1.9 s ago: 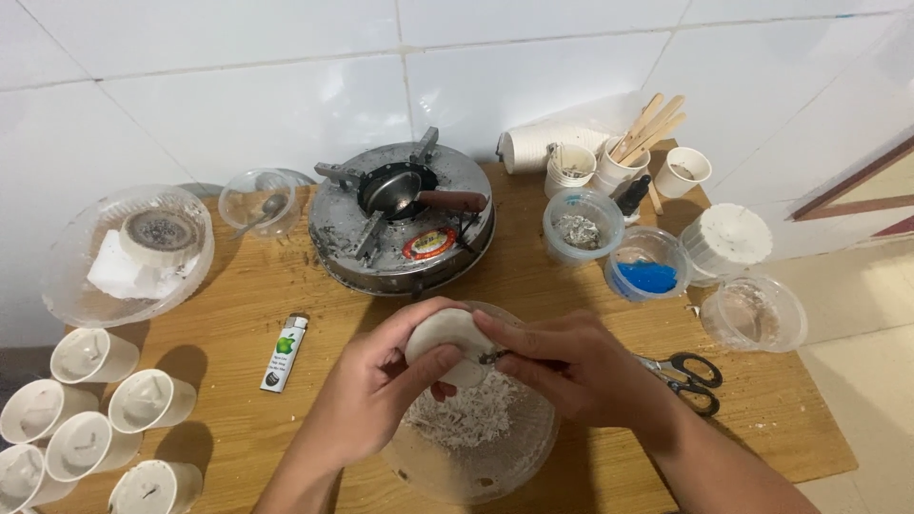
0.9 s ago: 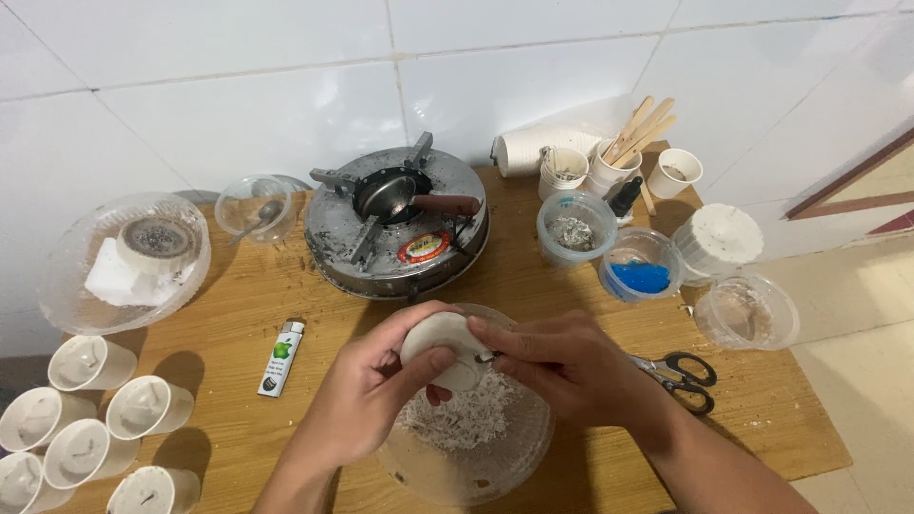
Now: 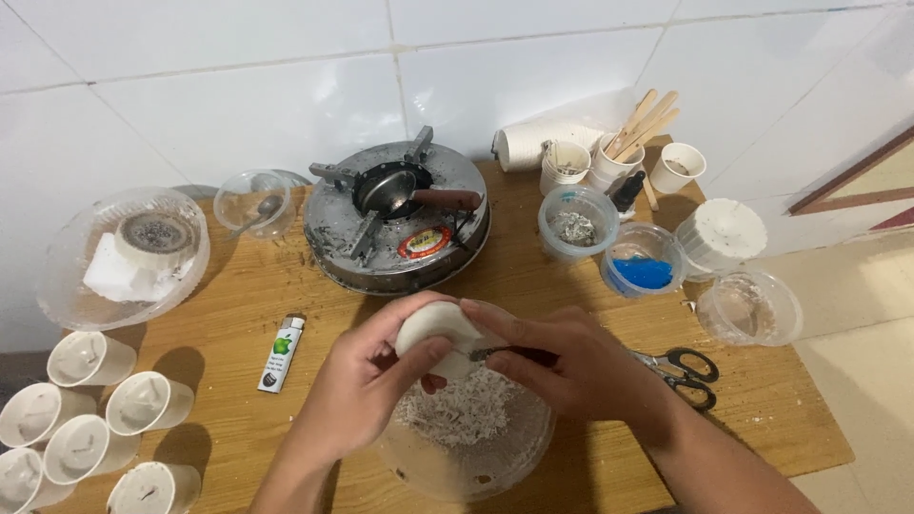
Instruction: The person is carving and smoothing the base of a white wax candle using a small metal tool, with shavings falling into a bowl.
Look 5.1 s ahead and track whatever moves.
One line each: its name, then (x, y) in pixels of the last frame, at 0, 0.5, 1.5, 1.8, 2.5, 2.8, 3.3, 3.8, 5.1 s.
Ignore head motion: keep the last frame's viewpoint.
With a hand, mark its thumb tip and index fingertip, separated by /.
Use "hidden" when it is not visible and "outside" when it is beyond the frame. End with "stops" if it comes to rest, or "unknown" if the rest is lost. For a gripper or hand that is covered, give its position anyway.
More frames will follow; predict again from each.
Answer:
white wax candle: (438, 340) (445, 346) (423, 348) (405, 349) (427, 329) (422, 333) (399, 309) (348, 286) (427, 309)
thin metal carving tool: (511, 353) (507, 352) (473, 354) (462, 359) (509, 368) (542, 374) (620, 388) stops
left hand: (446, 346)/(456, 306) (450, 356)/(462, 312) (430, 357)/(441, 316) (410, 354)/(423, 316) (432, 339)/(442, 310) (424, 347)/(446, 322) (399, 324)/(400, 284) (356, 291)/(335, 313) (434, 314)/(430, 284)
right hand: (493, 364)/(469, 307) (499, 364)/(466, 312) (485, 360)/(466, 323) (480, 360)/(464, 328) (555, 370)/(515, 345) (607, 354)/(551, 334) (765, 501)/(750, 489) outside (563, 508)/(538, 483)

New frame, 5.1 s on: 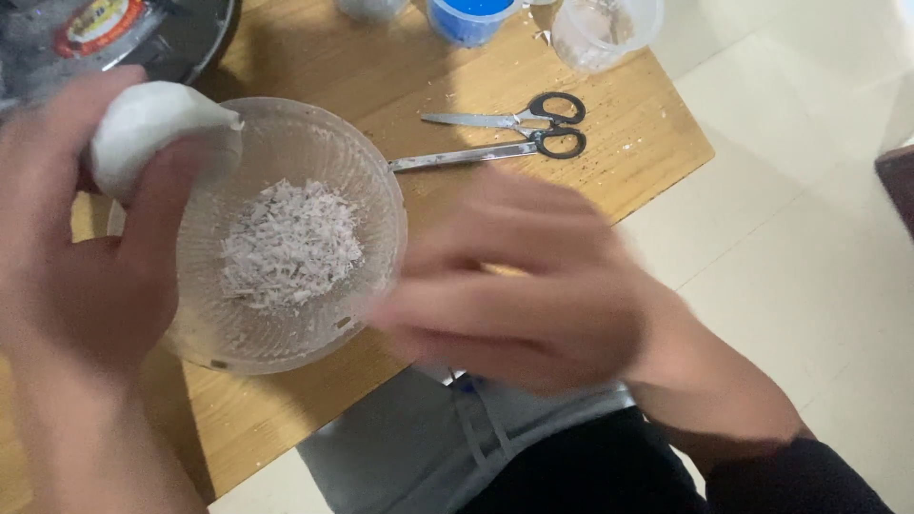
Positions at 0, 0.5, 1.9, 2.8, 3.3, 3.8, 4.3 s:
white wax candle: (164, 136) (168, 133) (126, 123) (121, 91) (147, 151) (165, 156) (188, 159)
thin metal carving tool: (464, 156) (464, 156) (464, 156) (445, 160) (425, 59) outside (276, 83)
left hand: (185, 143)/(139, 87) (191, 138)/(139, 72) (152, 148)/(90, 64) (140, 119)/(69, 60) (128, 157)/(121, 101) (150, 153)/(154, 122) (173, 150)/(180, 133)
right hand: (432, 325)/(393, 309) (559, 301)/(536, 279) (277, 267)/(273, 262) (481, 167)/(471, 149) (459, 94)/(454, 88) (344, 18)/(303, 39) (322, 83)/(296, 99)

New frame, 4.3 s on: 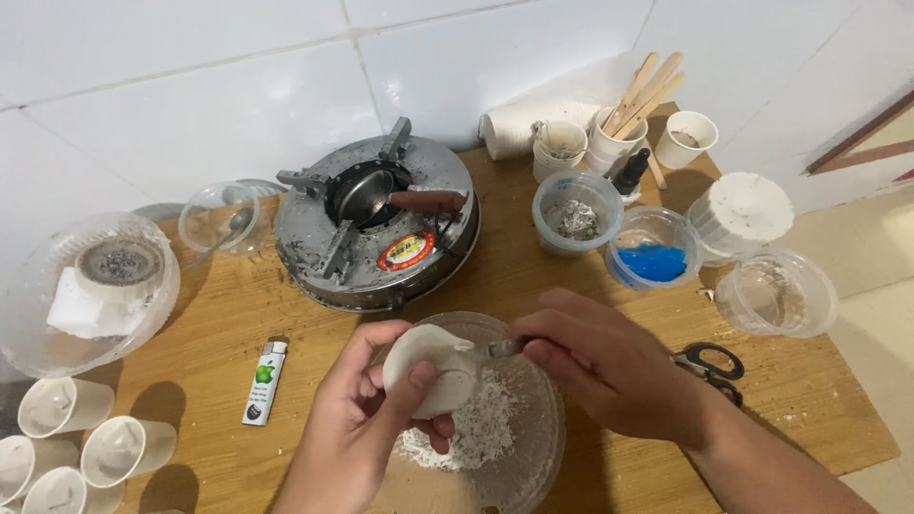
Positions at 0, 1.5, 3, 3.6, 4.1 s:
white wax candle: (431, 370) (436, 398) (432, 402) (428, 385) (424, 382)
thin metal carving tool: (506, 347) (501, 406) (485, 412) (497, 407) (496, 404)
left hand: (429, 367)/(430, 347) (436, 387)/(456, 355) (434, 395)/(452, 358) (435, 409)/(432, 347) (418, 378)/(436, 345)
right hand: (534, 351)/(507, 344) (511, 416)/(473, 374) (507, 416)/(474, 382) (505, 415)/(476, 364) (503, 413)/(476, 356)

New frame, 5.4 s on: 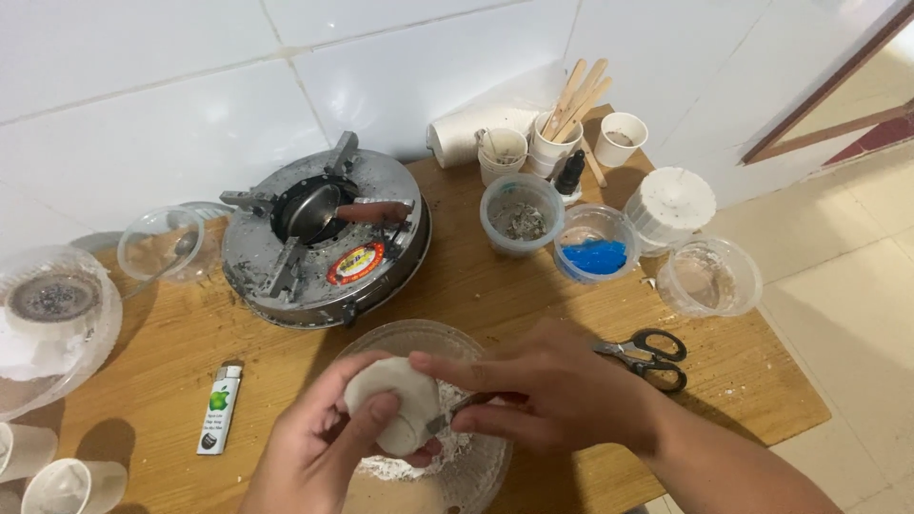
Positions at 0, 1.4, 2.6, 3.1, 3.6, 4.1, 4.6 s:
white wax candle: (393, 405) (383, 397) (389, 406) (388, 412) (399, 423) (374, 401) (233, 358)
left hand: (392, 401)/(403, 362) (386, 394)/(393, 359) (390, 407)/(395, 362) (387, 406)/(402, 372) (395, 419)/(412, 378) (372, 391)/(386, 360) (232, 356)/(209, 333)
right hand: (456, 427)/(418, 363) (446, 420)/(410, 354) (455, 410)/(416, 365) (455, 442)/(412, 370) (462, 434)/(419, 380) (439, 426)/(397, 354) (451, 357)/(433, 334)

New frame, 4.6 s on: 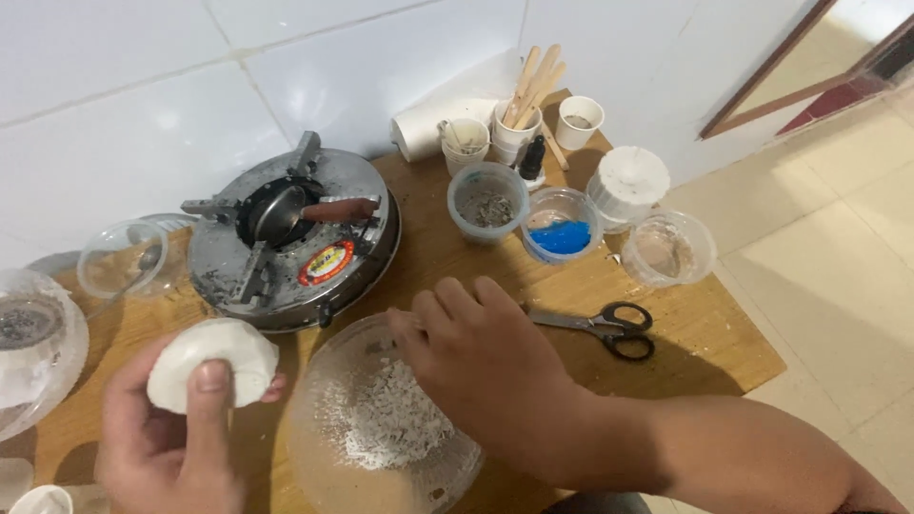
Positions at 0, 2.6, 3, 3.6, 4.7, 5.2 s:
white wax candle: (213, 366) hidden (270, 389) (317, 364) (307, 375) (311, 372)
thin metal carving tool: hidden (458, 291) (459, 300) (496, 346) (544, 359) (544, 359)
right hand: (431, 346)/(411, 325) (516, 300)/(479, 275) (505, 306)/(481, 285) (535, 337)/(504, 329) (473, 313)/(445, 281) (455, 284)/(467, 292)

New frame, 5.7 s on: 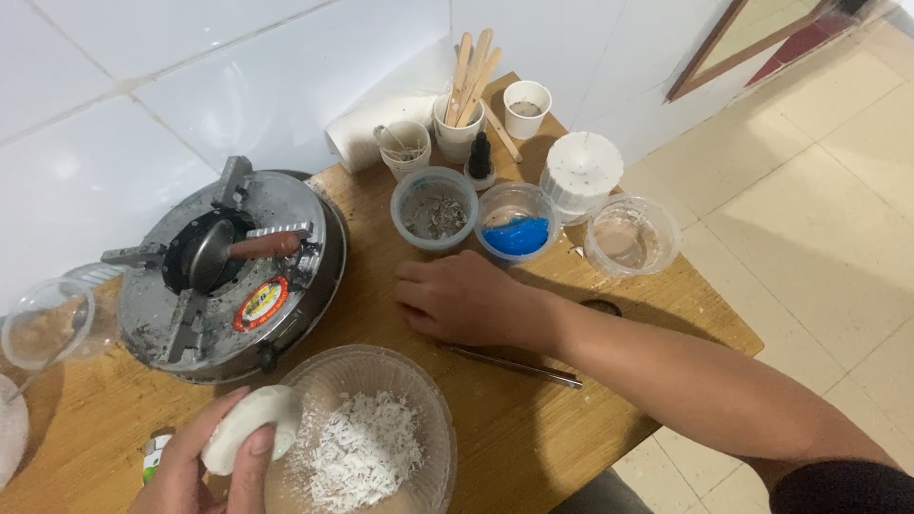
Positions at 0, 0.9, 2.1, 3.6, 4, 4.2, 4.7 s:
white wax candle: (253, 427) (254, 423) (239, 414) (247, 412) (243, 413) (236, 418) (243, 413)
left hand: (265, 426)/(241, 394) (260, 421)/(241, 393) (251, 418)/(226, 386) (255, 408)/(231, 383) (251, 412)/(223, 388) (246, 419)/(217, 392) (248, 418)/(223, 387)
right hand: (401, 311)/(410, 303) (435, 345)/(398, 295) (368, 437)/(323, 446) unknown

